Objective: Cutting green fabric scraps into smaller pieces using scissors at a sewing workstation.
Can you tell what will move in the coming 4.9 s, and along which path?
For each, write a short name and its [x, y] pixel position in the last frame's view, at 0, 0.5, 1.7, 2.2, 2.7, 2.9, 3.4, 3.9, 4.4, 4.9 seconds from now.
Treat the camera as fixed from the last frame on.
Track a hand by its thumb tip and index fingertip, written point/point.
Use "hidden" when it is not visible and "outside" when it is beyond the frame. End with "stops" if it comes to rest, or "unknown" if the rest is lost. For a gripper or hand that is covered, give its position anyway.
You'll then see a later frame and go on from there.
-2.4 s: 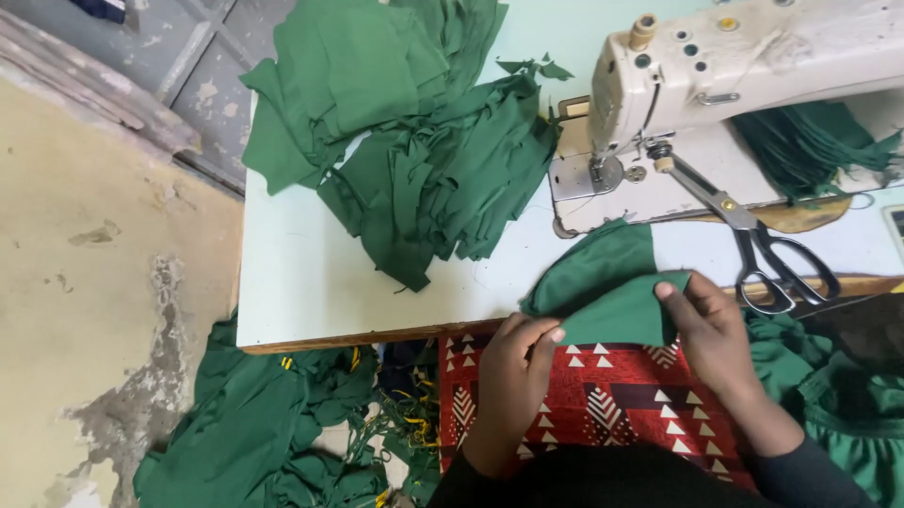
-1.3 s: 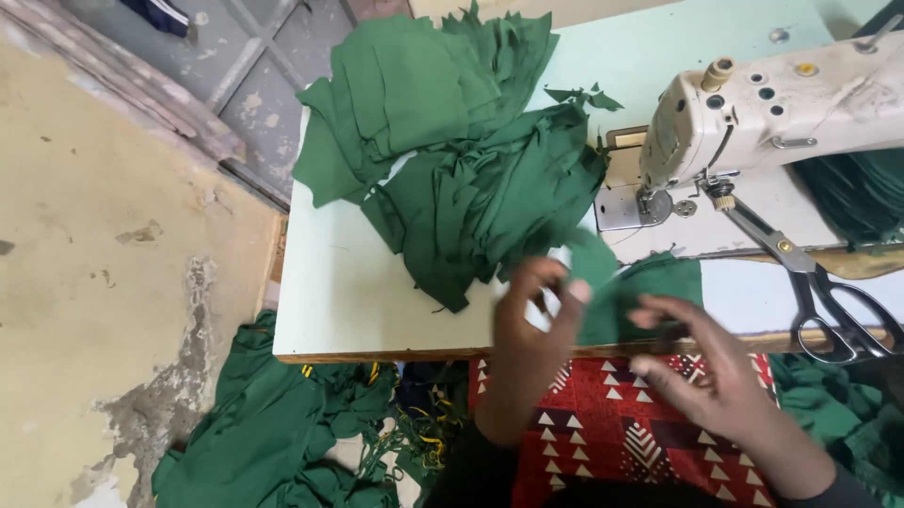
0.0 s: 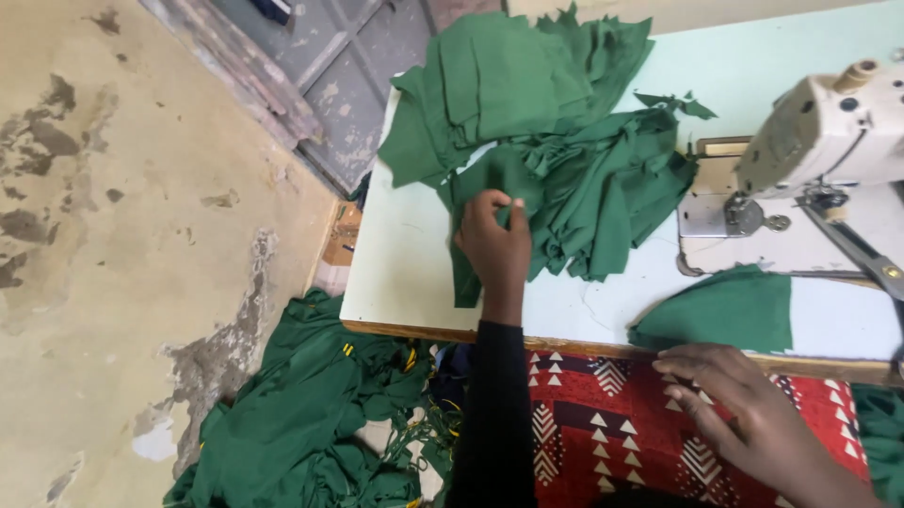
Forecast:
green fabric scrap: [506, 181] [695, 354] [729, 329] [688, 313] [665, 373] [703, 410] [727, 400] [738, 334] [716, 315] [716, 315]
left hand: [515, 207]/[509, 206] [681, 391]/[716, 384] [683, 326]/[677, 323] [633, 311]/[641, 297] [655, 317]/[646, 287] [712, 369]/[709, 370] [725, 395]/[699, 387] [680, 338]/[667, 328] [541, 277]/[522, 267] [524, 245]/[495, 236]
right hand: [676, 399]/[658, 365] [739, 366]/[713, 353] [786, 300]/[783, 286] [714, 258]/[724, 244] [661, 338]/[652, 350] [715, 374]/[693, 369] [782, 396]/[785, 395] [799, 306]/[807, 294] [804, 310]/[815, 309] [707, 376]/[699, 355]

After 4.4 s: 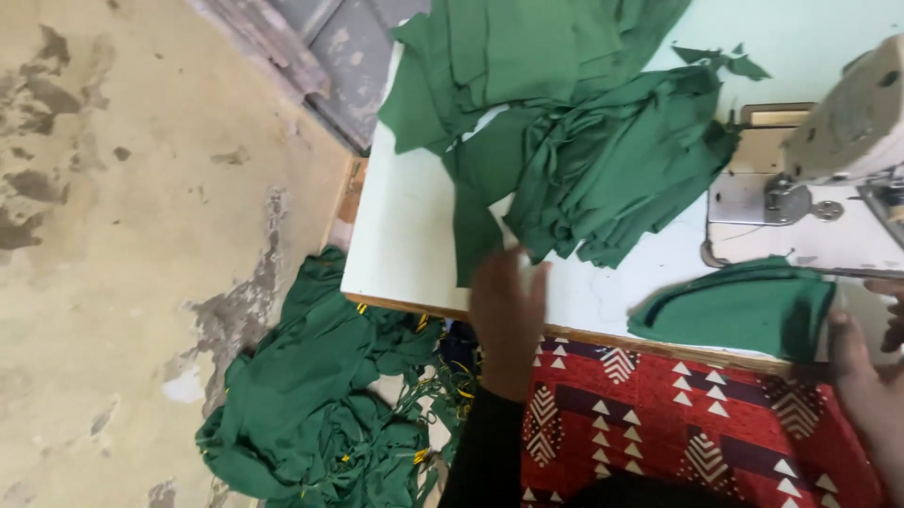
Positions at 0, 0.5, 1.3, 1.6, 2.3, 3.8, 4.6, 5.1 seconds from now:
black-handled tailor scissors: [891, 216] [891, 216] [891, 216] [891, 216] [891, 216] outside [796, 438] [790, 436]
stack of green fabric pieces: [734, 306] [734, 306] [734, 306] [734, 306] [734, 306] [750, 339] [759, 351] [767, 360]
green fabric scrap: hidden [523, 205] [730, 452] [798, 459] [782, 374] hidden hidden hidden
left hand: [546, 262]/[524, 251] [530, 224]/[498, 214] [701, 398]/[736, 378] [788, 447]/[776, 451] [708, 368]/[708, 367] [744, 372]/[735, 359] [750, 384]/[748, 386] [754, 371]/[760, 381]
right hand: [843, 312]/[856, 309] [718, 382]/[711, 359] [754, 391]/[707, 360] [844, 420]/[755, 346] [835, 348]/[814, 334] outside [782, 501]/[779, 447] [763, 492]/[762, 440]

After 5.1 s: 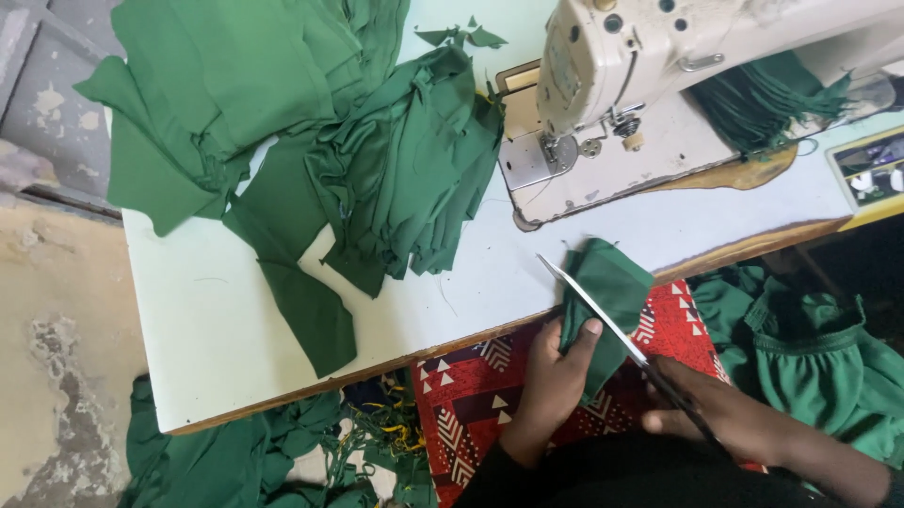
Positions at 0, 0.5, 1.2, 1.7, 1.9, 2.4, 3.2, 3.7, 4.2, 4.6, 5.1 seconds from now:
black-handled tailor scissors: [643, 363] [705, 356] [712, 245] [717, 162] stops
stack of green fabric pieces: [602, 303] [593, 344] [817, 100] [799, 81] [801, 86] hidden hidden hidden hidden hidden hidden
green fabric scrap: [315, 322] [315, 322] [315, 322] [315, 322] [315, 322] [321, 314] [519, 342] [612, 290] [576, 268] [603, 253] [594, 252]
green fabric scrap: hidden hidden hidden hidden hidden hidden hidden [280, 269] [306, 282] [321, 290] [301, 283]
left hand: [596, 321]/[605, 323] [594, 316]/[608, 318] [794, 109]/[763, 113] [834, 36]/[761, 13] [782, 76]/[700, 51] [379, 375]/[377, 343] [518, 394]/[521, 351] [576, 297]/[574, 307] [301, 274]/[302, 231] [308, 299]/[306, 275] [421, 161]/[410, 168]
right hand: [645, 417]/[629, 364] [704, 403]/[718, 421] [823, 149]/[801, 149] [829, 102]/[850, 91] [795, 197]/[813, 160] [623, 291]/[624, 256] [571, 340]/[537, 328] [629, 256]/[629, 255] [578, 303]/[566, 244] [568, 322]/[554, 246] [561, 326]/[549, 252]

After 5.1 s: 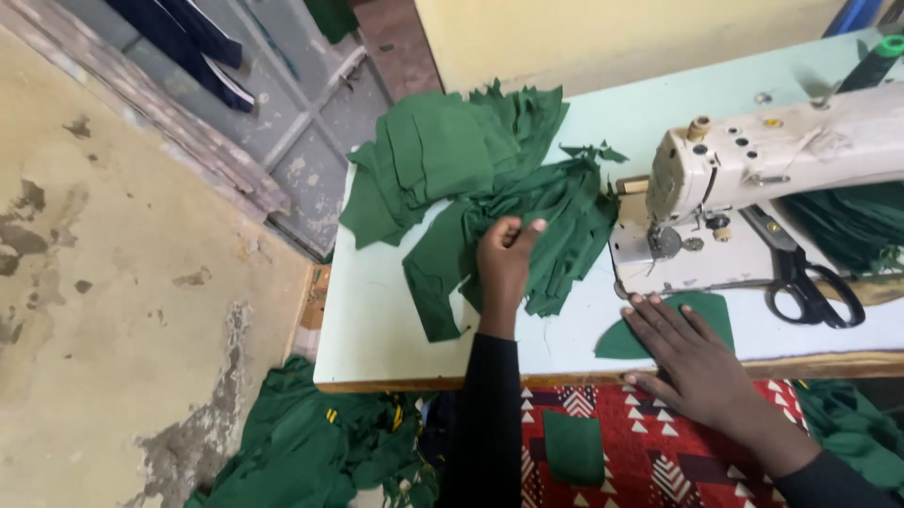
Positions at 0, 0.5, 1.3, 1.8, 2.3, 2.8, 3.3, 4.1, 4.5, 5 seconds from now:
green fabric scrap: [516, 237] [482, 303] [693, 414] [677, 369] [651, 328] [666, 322] stops
green fabric scrap: hidden hidden hidden hidden hidden [558, 262] [577, 360] [580, 392] [600, 412] [645, 443]
green fabric scrap: [431, 299] [431, 299] [431, 299] [431, 299] [431, 299] [431, 299] [431, 299] [431, 299] [431, 299] [438, 344]
left hand: [539, 226]/[530, 231] [485, 305]/[473, 297] [688, 387]/[667, 399] [629, 363]/[638, 356] [605, 332]/[605, 329] [567, 271]/[561, 274] [580, 394]/[577, 386] [562, 384]/[567, 399] [468, 347]/[478, 332] [427, 359]/[431, 352]
right hand: [630, 380]/[627, 312] [634, 379]/[631, 314] [672, 430]/[687, 426] [728, 343]/[724, 357] [677, 287]/[700, 280] [690, 314]/[704, 296] [584, 336]/[573, 320] [615, 382]/[611, 371] [620, 425]/[629, 412] [652, 417]/[631, 424]

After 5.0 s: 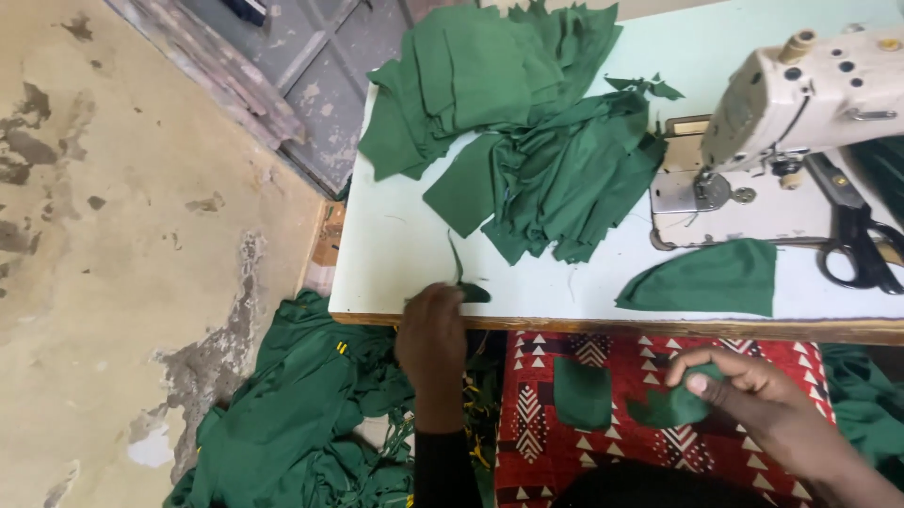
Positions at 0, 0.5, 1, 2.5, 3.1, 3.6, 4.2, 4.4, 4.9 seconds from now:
green fabric scrap: [678, 402] [765, 428] [861, 350] [783, 338] [723, 326] [687, 273] [699, 272] stops
green fabric scrap: [463, 286] [589, 347] [742, 354] [704, 263] [704, 263] hidden hidden hidden hidden
green fabric scrap: hidden hidden hidden hidden hidden hidden [552, 201] [658, 310] [772, 403]
left hand: [452, 301]/[457, 294] [562, 334]/[567, 329] [682, 358]/[683, 347] [691, 286]/[672, 264] [672, 308]/[671, 306] [639, 269]/[634, 269] [561, 213]/[566, 220] [657, 317]/[660, 320] [566, 205]/[562, 210]
right hand: [690, 377]/[665, 382] [758, 369]/[705, 361] [822, 336]/[825, 365] [760, 298]/[759, 294] [755, 294]/[752, 300] [731, 250]/[759, 240] [732, 307]/[727, 282] [689, 319]/[658, 307] [774, 346]/[718, 371]

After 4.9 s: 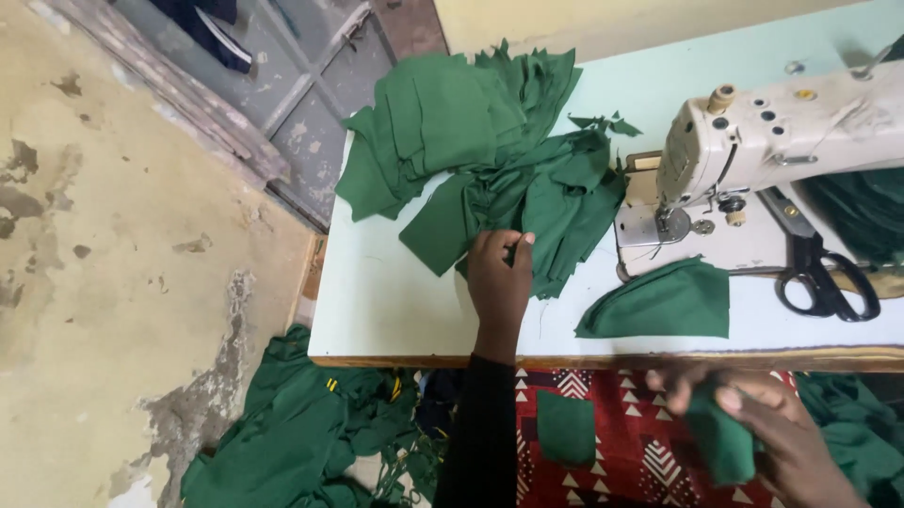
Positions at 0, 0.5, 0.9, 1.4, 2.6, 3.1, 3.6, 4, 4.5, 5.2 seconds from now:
green fabric scrap: [720, 435] [667, 421] [644, 474] [706, 408] [739, 344] [698, 376] [657, 321] [644, 302] stops
green fabric scrap: [497, 251] [466, 297] [453, 304] [453, 304] [453, 304] [453, 304] [453, 304] [453, 304] [564, 386] [668, 398]
green fabric scrap: hidden hidden [498, 173] [643, 409] [652, 297] [649, 279] [649, 279] hidden hidden hidden
left hand: [523, 241]/[520, 246] [435, 280]/[425, 269] [510, 187]/[511, 189] [648, 369]/[645, 375] [596, 311]/[591, 305] [693, 343]/[697, 348] [604, 320]/[607, 310] [538, 293]/[535, 285] [563, 341]/[555, 352] [510, 296]/[515, 309]
right hand: [717, 377]/[671, 402] [642, 430]/[622, 409] [685, 496]/[683, 493] [666, 401]/[651, 359] [680, 276]/[710, 262] [695, 336]/[686, 333] [692, 286]/[698, 284] [676, 267]/[695, 243] [582, 403]/[574, 346] [683, 400]/[649, 378]

